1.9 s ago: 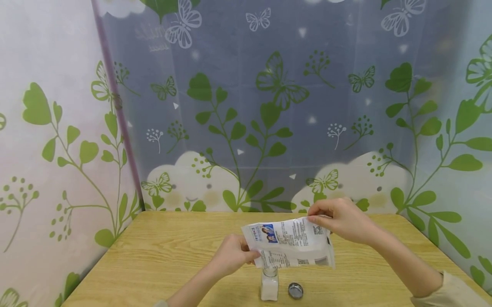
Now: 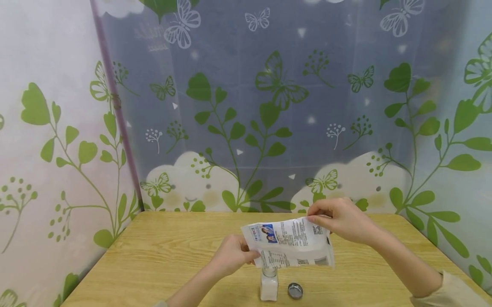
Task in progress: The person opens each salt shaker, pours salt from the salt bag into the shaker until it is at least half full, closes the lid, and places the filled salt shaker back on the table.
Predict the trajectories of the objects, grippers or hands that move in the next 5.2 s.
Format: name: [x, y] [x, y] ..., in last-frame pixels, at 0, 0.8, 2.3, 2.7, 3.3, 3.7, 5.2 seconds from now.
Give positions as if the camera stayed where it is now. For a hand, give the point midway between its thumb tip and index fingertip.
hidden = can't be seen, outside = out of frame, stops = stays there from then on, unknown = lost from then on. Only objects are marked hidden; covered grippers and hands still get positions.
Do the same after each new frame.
white plastic salt bag: [288, 244] [289, 244] [289, 242] [289, 243] [291, 243] [296, 245] [300, 246]
right hand: [305, 216] [305, 216] [307, 216] [308, 216] [310, 216] [315, 220] [323, 226]

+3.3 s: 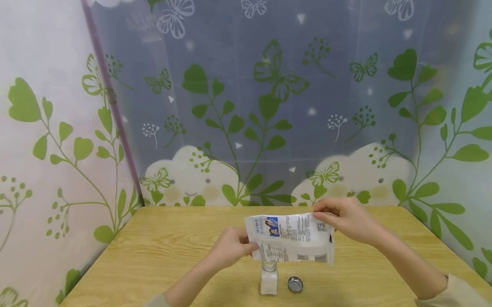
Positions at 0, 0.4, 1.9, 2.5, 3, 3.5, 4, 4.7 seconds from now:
white plastic salt bag: [291, 239] [295, 241] [300, 241] [308, 242] [309, 245] [311, 244] [313, 241] [295, 216]
left hand: [260, 241] [261, 240] [260, 238] [267, 232] [275, 228] [283, 220] [287, 214] [272, 189]
right hand: [310, 212] [315, 216] [323, 221] [331, 227] [333, 235] [333, 240] [334, 241] [313, 228]

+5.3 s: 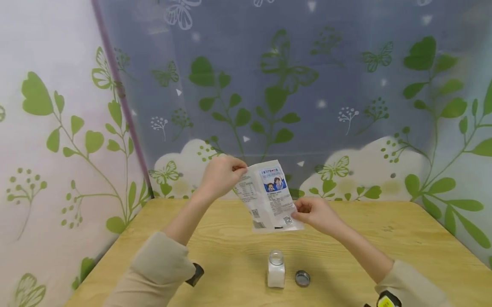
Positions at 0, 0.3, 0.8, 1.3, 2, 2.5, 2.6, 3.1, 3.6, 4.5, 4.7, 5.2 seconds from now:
white plastic salt bag: [269, 197] [244, 196] [206, 198] [177, 203] [161, 213] [165, 218] [166, 219] [170, 221] [173, 225] [172, 222] [173, 223] [174, 230]
left hand: [246, 168] [224, 167] [186, 167] [159, 174] [147, 186] [150, 193] [151, 194] [153, 198] [157, 204] [171, 193] [174, 192] [194, 198]
right hand: [289, 211] [268, 210] [232, 211] [203, 216] [185, 222] [187, 224] [188, 224] [191, 228] [194, 234] [197, 229] [200, 225] [226, 216]

